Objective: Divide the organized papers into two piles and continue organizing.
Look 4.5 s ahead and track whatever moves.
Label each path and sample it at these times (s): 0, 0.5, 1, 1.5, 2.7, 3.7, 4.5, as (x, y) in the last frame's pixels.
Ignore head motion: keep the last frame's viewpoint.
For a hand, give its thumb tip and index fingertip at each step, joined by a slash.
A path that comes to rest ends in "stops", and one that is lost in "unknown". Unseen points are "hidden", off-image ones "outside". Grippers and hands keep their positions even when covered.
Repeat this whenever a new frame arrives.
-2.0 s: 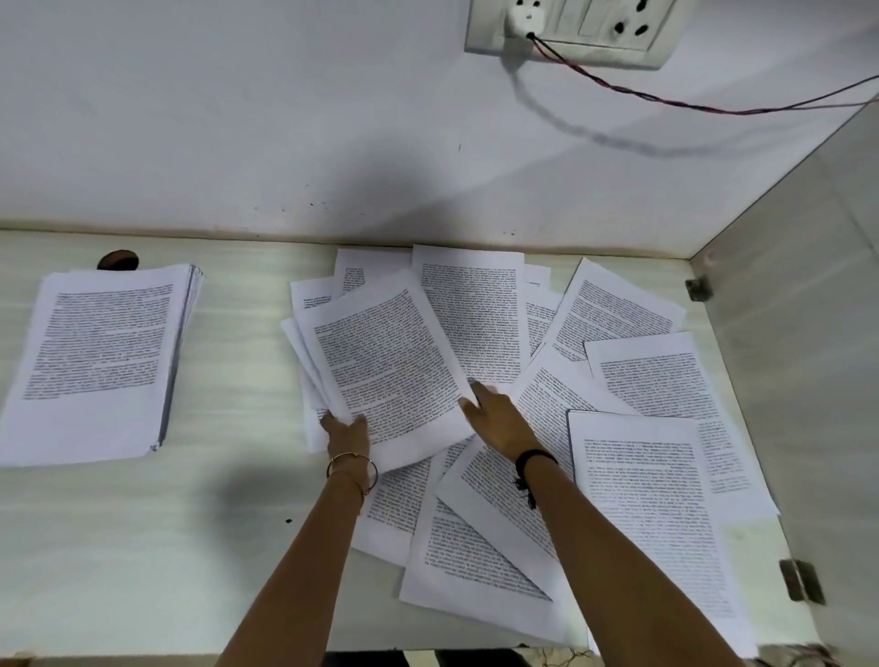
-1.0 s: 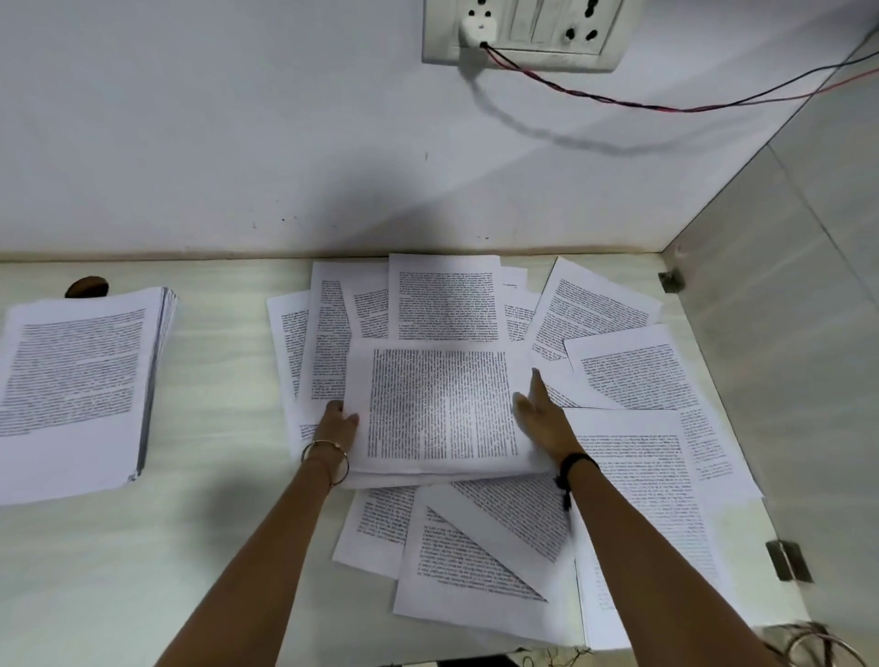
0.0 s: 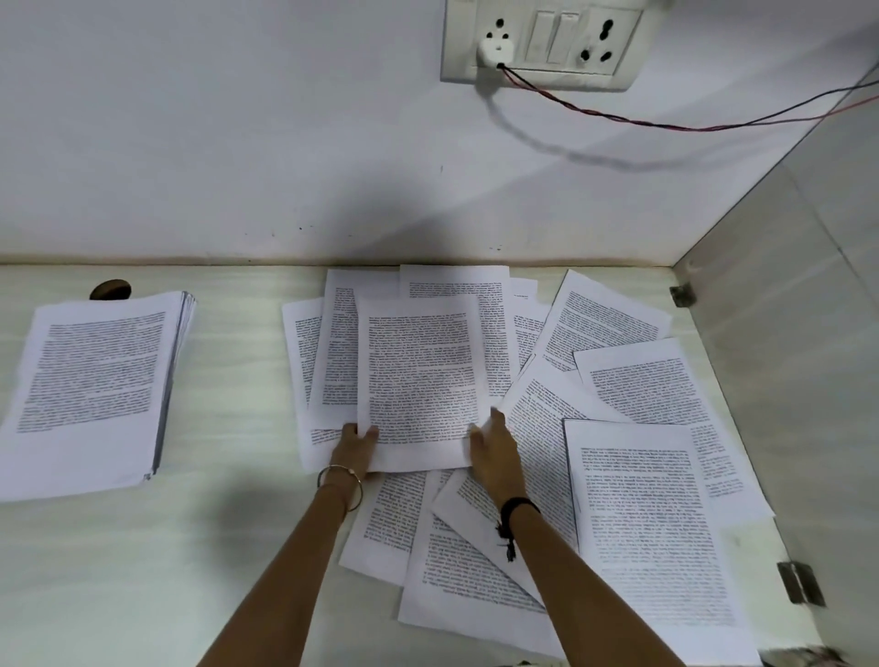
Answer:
thin bundle of printed sheets: (420, 381) (428, 392) (452, 439) (437, 460) (424, 464) (421, 455) (382, 428)
single printed sheet: (654, 536) (654, 536) (666, 538) (612, 473) (424, 466) hidden hidden
single printed sheet: (538, 454) (538, 454) (538, 454) (538, 454) (553, 469) (436, 447) (383, 427)
left hand: (376, 425)/(366, 427) (396, 434)/(389, 421) (399, 473)/(398, 476) (367, 491)/(370, 445) (365, 462)/(368, 438) (355, 435)/(357, 433) (325, 438)/(315, 421)
right hand: (477, 423)/(492, 409) (501, 453)/(490, 453) (571, 508)/(589, 448) (561, 449)/(549, 420) (558, 519)/(604, 525) (493, 470)/(508, 443) (444, 427)/(452, 404)

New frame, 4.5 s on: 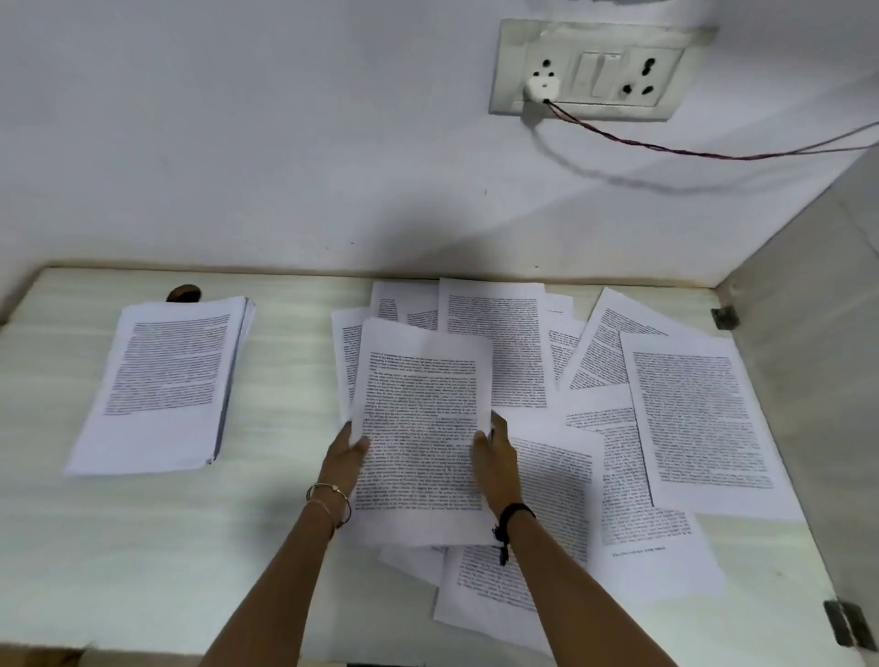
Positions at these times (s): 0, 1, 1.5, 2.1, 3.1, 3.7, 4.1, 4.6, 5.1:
thin bundle of printed sheets: (419, 432) (151, 381) (147, 383) hidden hidden hidden hidden hidden hidden
loose bundle of printed sheets: (497, 337) (497, 337) (497, 337) (486, 350) (439, 357) (382, 347) (324, 367) (448, 452) (491, 509)
left hand: (367, 438)/(357, 421) (77, 417)/(72, 393) (125, 403)/(118, 378) (332, 396)/(333, 391) (391, 361)/(396, 380) (350, 372)/(332, 378) (292, 399)/(293, 404) (412, 464)/(407, 449) (466, 496)/(441, 477)
right hand: (478, 435)/(486, 413) (208, 395)/(204, 373) (237, 391)/(234, 383) (423, 425)/(458, 387) (480, 386)/(500, 346) (455, 413)/(487, 358) (445, 396)/(460, 378) (504, 472)/(536, 457) (542, 516)/(582, 511)

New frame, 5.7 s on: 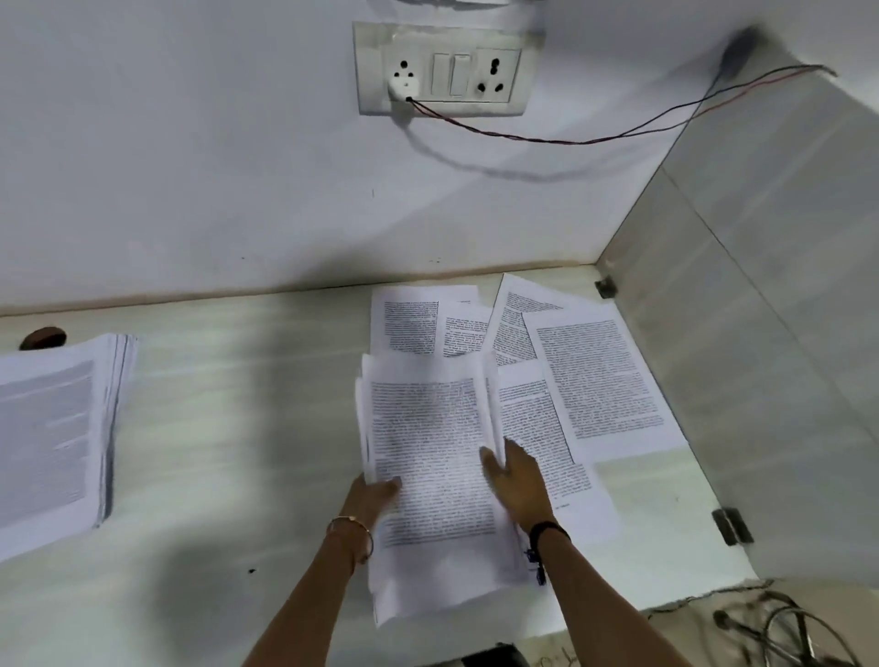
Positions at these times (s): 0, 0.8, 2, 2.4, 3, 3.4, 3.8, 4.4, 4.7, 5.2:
loose bundle of printed sheets: (434, 474) (486, 432) (539, 373) (538, 372) (534, 358) (533, 351) (521, 373) (474, 383) (435, 364) (383, 396)
left hand: (401, 486)/(400, 471) (472, 442)/(451, 434) (511, 377)/(490, 366) (467, 364)/(446, 338) (448, 326)/(448, 327) (454, 337)/(449, 345) (425, 402)/(423, 399) (438, 365)/(425, 363) (392, 356)/(365, 347) (352, 402)/(344, 404)
right hand: (477, 444)/(486, 451) (524, 405)/(542, 394) (572, 371)/(587, 365) (582, 384)/(604, 381) (584, 376)/(589, 374) (576, 372)/(583, 365) (578, 383)/(579, 373) (504, 375)/(516, 373) (471, 357)/(490, 345) (426, 385)/(425, 344)

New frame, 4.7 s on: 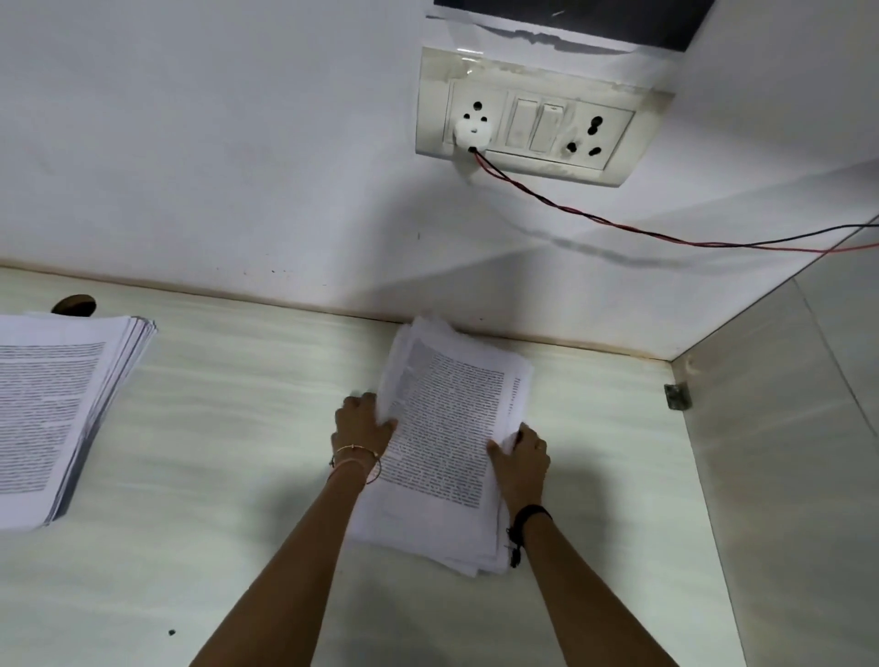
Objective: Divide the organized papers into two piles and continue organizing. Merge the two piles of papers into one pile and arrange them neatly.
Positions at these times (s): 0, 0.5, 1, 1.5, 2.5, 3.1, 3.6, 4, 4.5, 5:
loose bundle of printed sheets: (444, 440) (374, 464) (251, 456) (280, 450) (220, 429) (217, 483) (209, 488) (206, 479) (216, 474) (218, 446)
left hand: (397, 421)/(372, 399) (337, 465)/(331, 459) (259, 500)/(257, 491) (176, 442)/(178, 444) (186, 489)/(190, 462) (151, 534)/(151, 482) (178, 418)/(166, 394) (188, 415)/(197, 388) (182, 406)/(170, 379) (166, 399)/(171, 379)
right hand: (488, 444)/(516, 433) (426, 465)/(438, 415) (326, 485)/(345, 473) (379, 465)/(403, 467) (226, 499)/(256, 486) (286, 468)/(302, 477) (299, 431)/(321, 403) (303, 403)/(312, 420) (312, 418)/(312, 412) (282, 407)/(287, 396)

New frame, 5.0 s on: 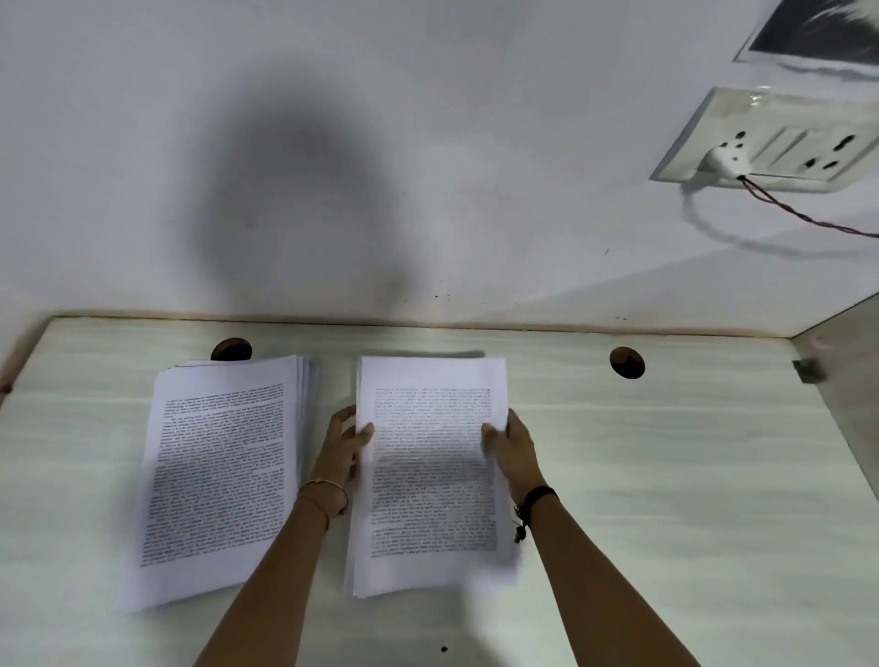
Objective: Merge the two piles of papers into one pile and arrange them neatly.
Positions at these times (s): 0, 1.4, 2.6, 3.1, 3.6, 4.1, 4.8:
thick stack of printed papers: (220, 474) (234, 469) (280, 453) (447, 382) (482, 433) (490, 451) (481, 429)
loose bundle of printed sheets: (431, 472) (211, 469) hidden hidden hidden hidden hidden
left hand: (374, 433)/(363, 412) (130, 521)/(129, 467) (229, 458)/(239, 427) (406, 427)/(396, 406) (436, 457)/(429, 435) (457, 474)/(430, 436) (478, 471)/(444, 470)
right hand: (483, 427)/(480, 416) (300, 476)/(287, 456) (299, 460)/(315, 439) (512, 412)/(515, 379) (559, 450)/(564, 446) (629, 362)/(606, 361) (548, 459)/(561, 457)

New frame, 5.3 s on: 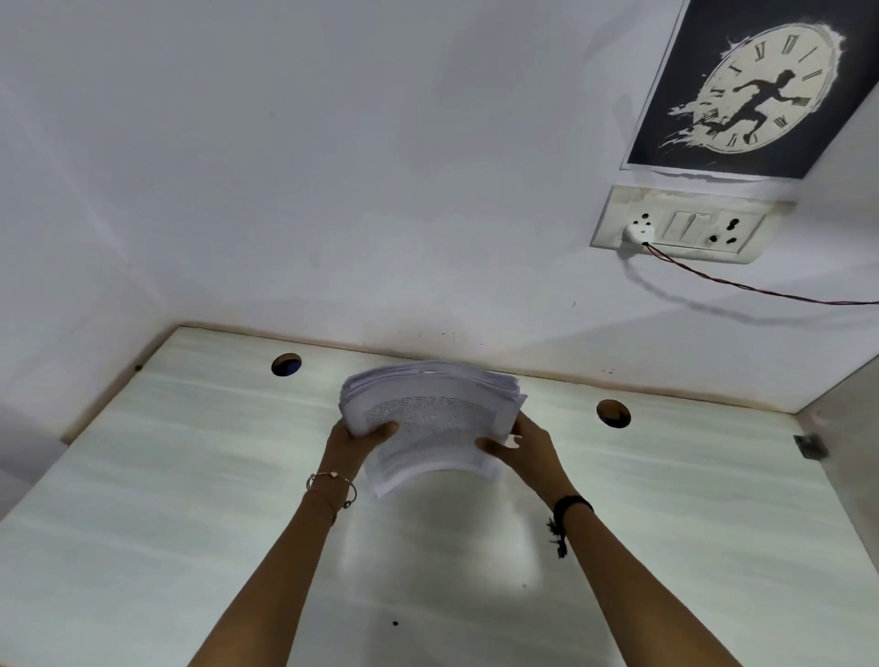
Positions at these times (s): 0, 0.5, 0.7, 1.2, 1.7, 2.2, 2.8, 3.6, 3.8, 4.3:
thick stack of printed papers: (433, 419) (437, 431) (431, 424) (437, 419) (440, 388) (431, 430) (434, 447) stops
left hand: (397, 428)/(385, 418) (406, 435)/(393, 418) (389, 406)/(399, 393) (376, 394)/(374, 390) (387, 400)/(374, 399) (372, 451)/(357, 451) (371, 430)/(342, 402) (374, 400)/(339, 395) (376, 404)/(349, 390) (452, 434)/(428, 401)
right hand: (477, 440)/(489, 411) (480, 443)/(495, 447) (485, 418)/(496, 425) (527, 371)/(532, 368) (499, 413)/(504, 400) (490, 452)/(497, 442) (493, 449)/(500, 436) (520, 409)/(522, 411) (499, 426)/(518, 410) (505, 454)/(510, 446)

